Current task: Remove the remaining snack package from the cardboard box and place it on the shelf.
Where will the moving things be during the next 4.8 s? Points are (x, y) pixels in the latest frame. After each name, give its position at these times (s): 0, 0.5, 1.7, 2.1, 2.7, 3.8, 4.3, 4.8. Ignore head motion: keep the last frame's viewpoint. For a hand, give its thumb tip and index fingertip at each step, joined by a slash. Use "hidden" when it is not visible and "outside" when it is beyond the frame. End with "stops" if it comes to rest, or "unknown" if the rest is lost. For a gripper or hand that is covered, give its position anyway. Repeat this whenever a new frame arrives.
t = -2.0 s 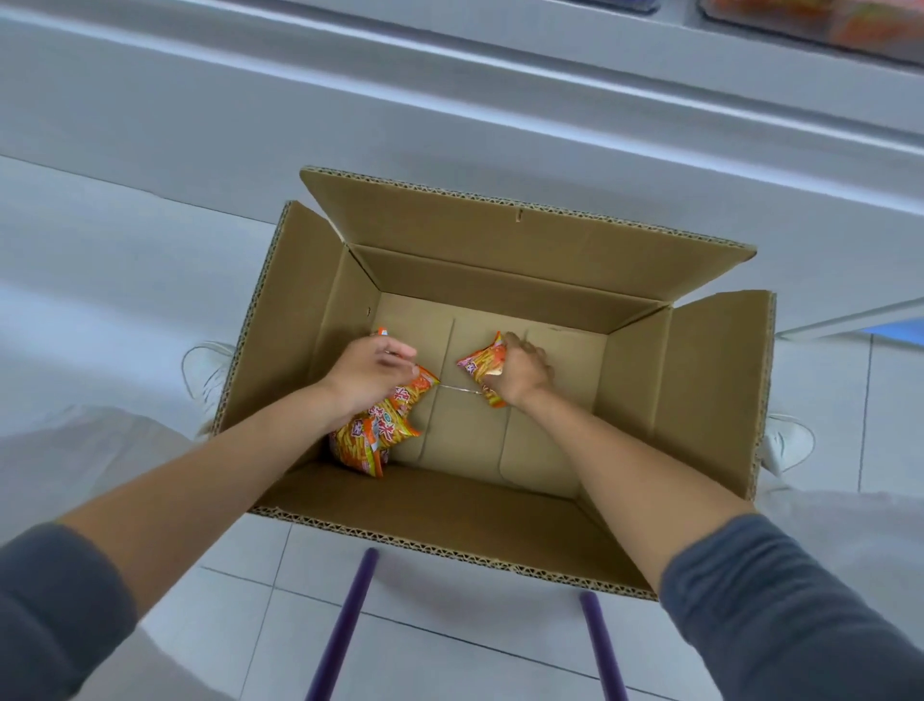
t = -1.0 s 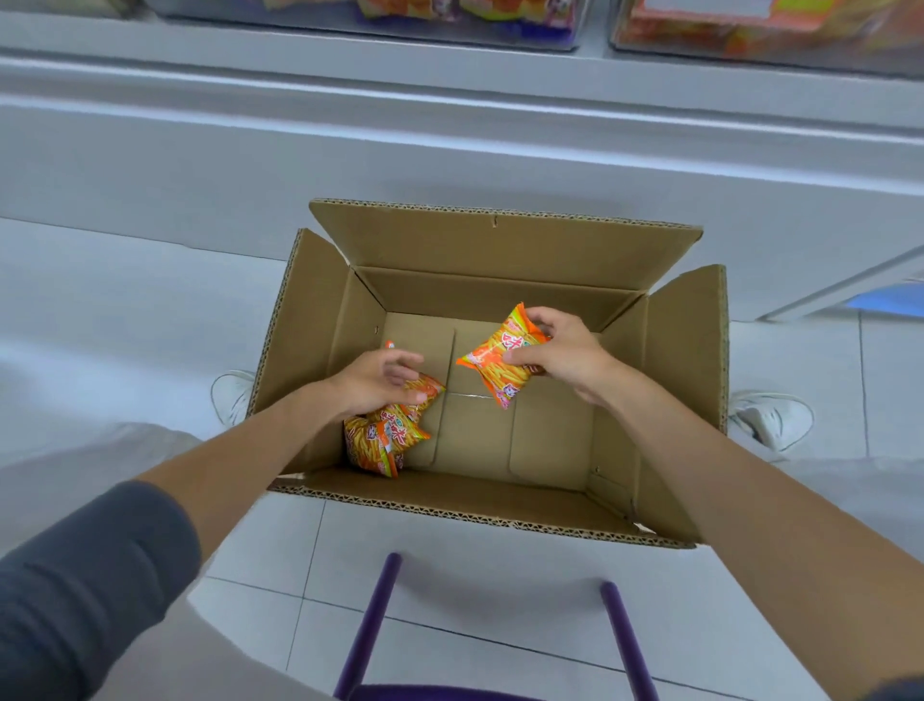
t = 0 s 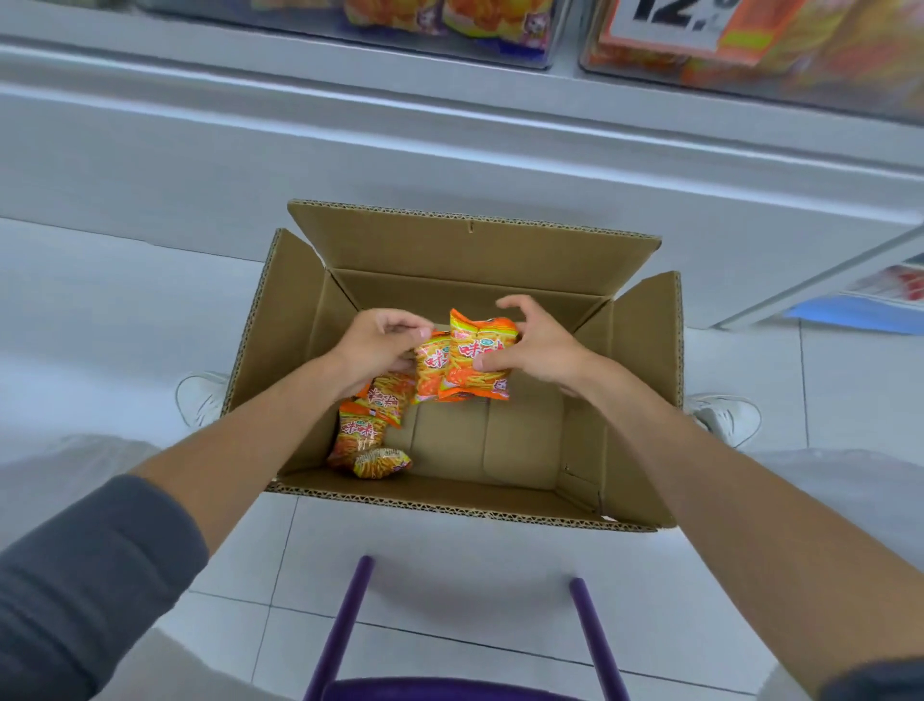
orange snack packet: (478, 356) (548, 215) outside outside outside outside outside outside
orange snack packet: (433, 366) (499, 223) outside outside hidden hidden hidden hidden
left hand: (430, 336)/(435, 331) (495, 112)/(532, 161) outside outside outside outside outside outside
right hand: (466, 372)/(487, 310) (532, 236)/(573, 102) outside outside outside outside outside outside

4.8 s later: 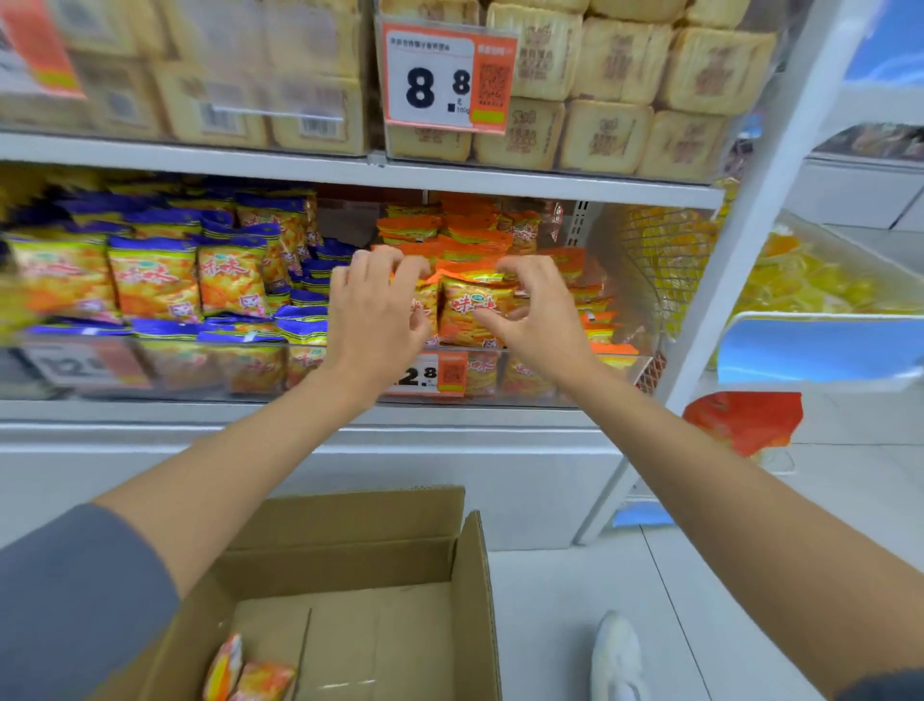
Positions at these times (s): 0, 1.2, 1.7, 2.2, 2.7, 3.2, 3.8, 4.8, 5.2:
orange snack packet: (263, 682) (263, 682) (263, 682) (316, 646) (354, 634) (351, 616) (366, 567) (563, 248) (524, 253)
orange snack packet: (224, 669) (224, 669) (211, 661) (246, 638) (259, 640) (303, 637) (335, 533) hidden hidden
left hand: (418, 310)/(417, 276) (189, 629)/(184, 621) (201, 683)/(204, 664) (222, 683)/(227, 652) (260, 671)/(242, 629) (303, 665)/(288, 615) (331, 523)/(346, 520) (490, 302)/(482, 279) (492, 303)/(481, 278)
right hand: (477, 309)/(489, 273) (310, 607)/(298, 604) outside/(238, 655) (314, 670)/(323, 625) (343, 658)/(370, 624) (346, 641)/(362, 607) (359, 588)/(373, 522) (549, 250)/(572, 246) (510, 259)/(529, 241)

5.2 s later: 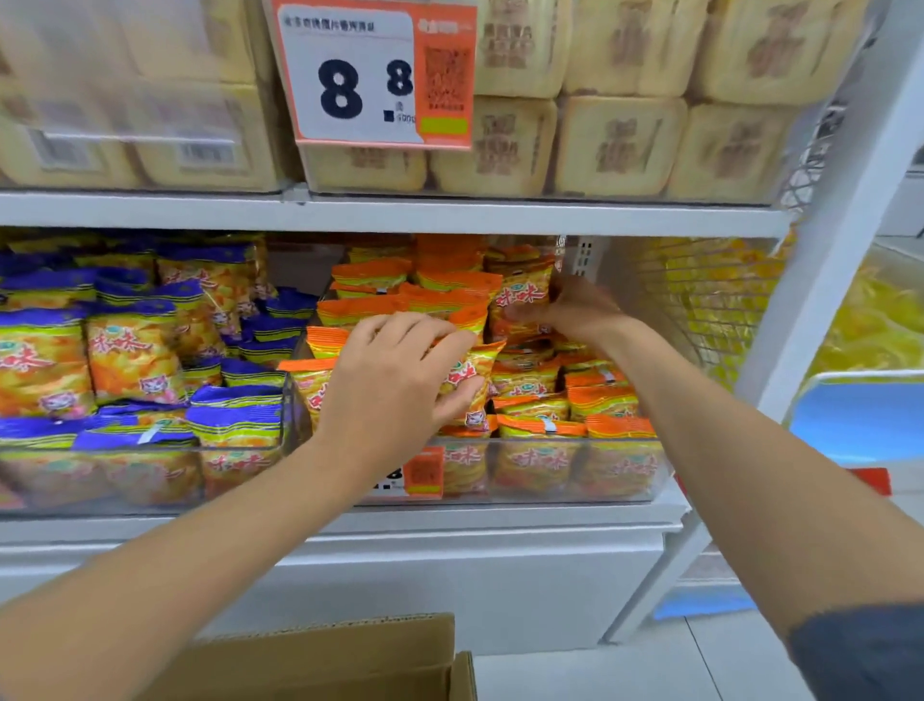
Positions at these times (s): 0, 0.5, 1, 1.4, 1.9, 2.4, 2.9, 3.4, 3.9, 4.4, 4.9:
left hand: (477, 371)/(463, 337) (478, 372)/(461, 337) (480, 373)/(463, 338) (476, 380)/(458, 313) (365, 402)/(357, 356) outside outside outside outside outside outside
right hand: (502, 307)/(528, 281) (536, 306)/(565, 258) (520, 318)/(535, 271) (492, 363)/(514, 314) (464, 388)/(474, 310) outside outside outside outside outside outside

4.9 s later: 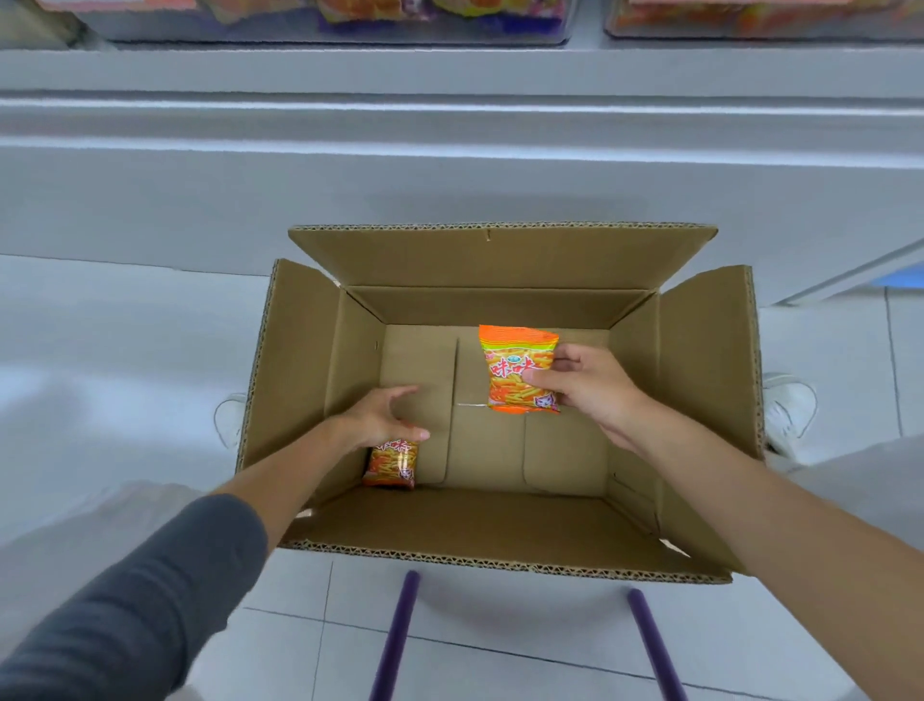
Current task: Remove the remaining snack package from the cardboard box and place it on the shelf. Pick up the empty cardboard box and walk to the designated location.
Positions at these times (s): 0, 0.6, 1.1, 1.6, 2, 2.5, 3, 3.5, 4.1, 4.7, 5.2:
orange snack packet: (520, 369) (511, 388) (565, 363) (787, 237) hidden outside outside outside outside stops
orange snack packet: (391, 461) (427, 436) (483, 385) (759, 320) hidden hidden hidden hidden hidden hidden hidden
left hand: (426, 441)/(417, 387) (427, 446)/(432, 420) (495, 336)/(491, 304) (789, 207)/(687, 98) unknown
right hand: (521, 378)/(527, 361) (516, 396)/(521, 378) (583, 351)/(562, 323) (785, 219)/(753, 97) unknown

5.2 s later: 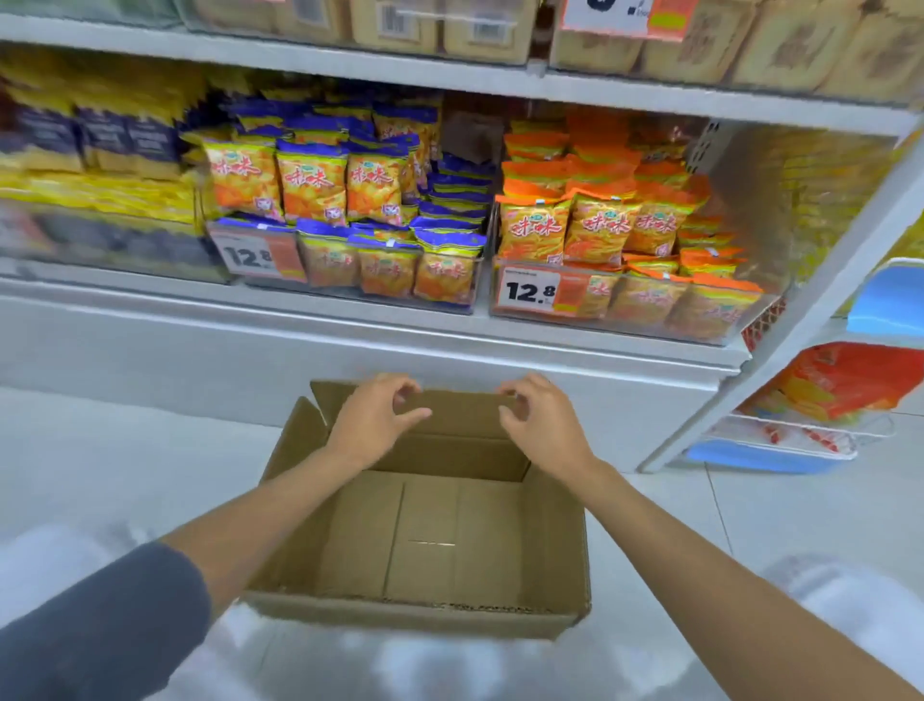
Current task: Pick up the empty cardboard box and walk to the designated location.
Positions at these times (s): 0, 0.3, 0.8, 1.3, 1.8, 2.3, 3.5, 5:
open cardboard box: (426, 513) (426, 513) (426, 513) (428, 508) (365, 494) (126, 529) hidden hidden
left hand: (428, 414)/(418, 396) (377, 461)/(367, 441) (302, 542)/(245, 492) (260, 551)/(268, 551) (146, 587)/(143, 565) outside unknown
right hand: (504, 409)/(493, 395) (500, 469)/(492, 454) (552, 565)/(583, 513) (564, 563)/(561, 535) (530, 524)/(532, 493) (341, 466)/(345, 435) outside unknown

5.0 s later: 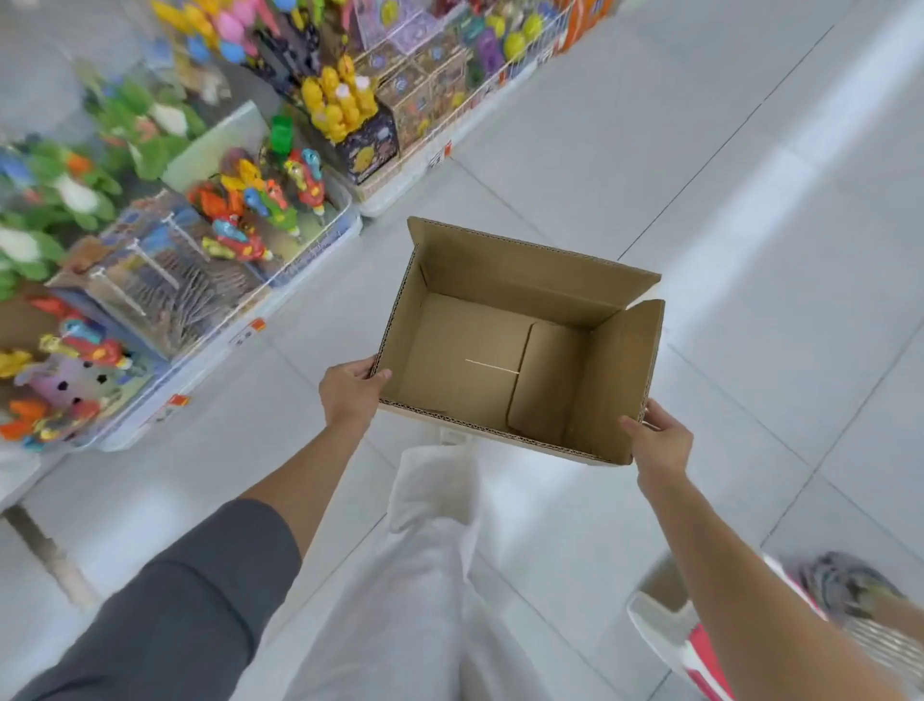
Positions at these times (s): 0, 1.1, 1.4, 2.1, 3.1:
open cardboard box: (510, 350) outside outside outside outside
left hand: (387, 374)/(376, 361) outside outside (669, 1)/(660, 10) (660, 13)/(660, 25)
right hand: (622, 429)/(629, 398) outside outside outside outside

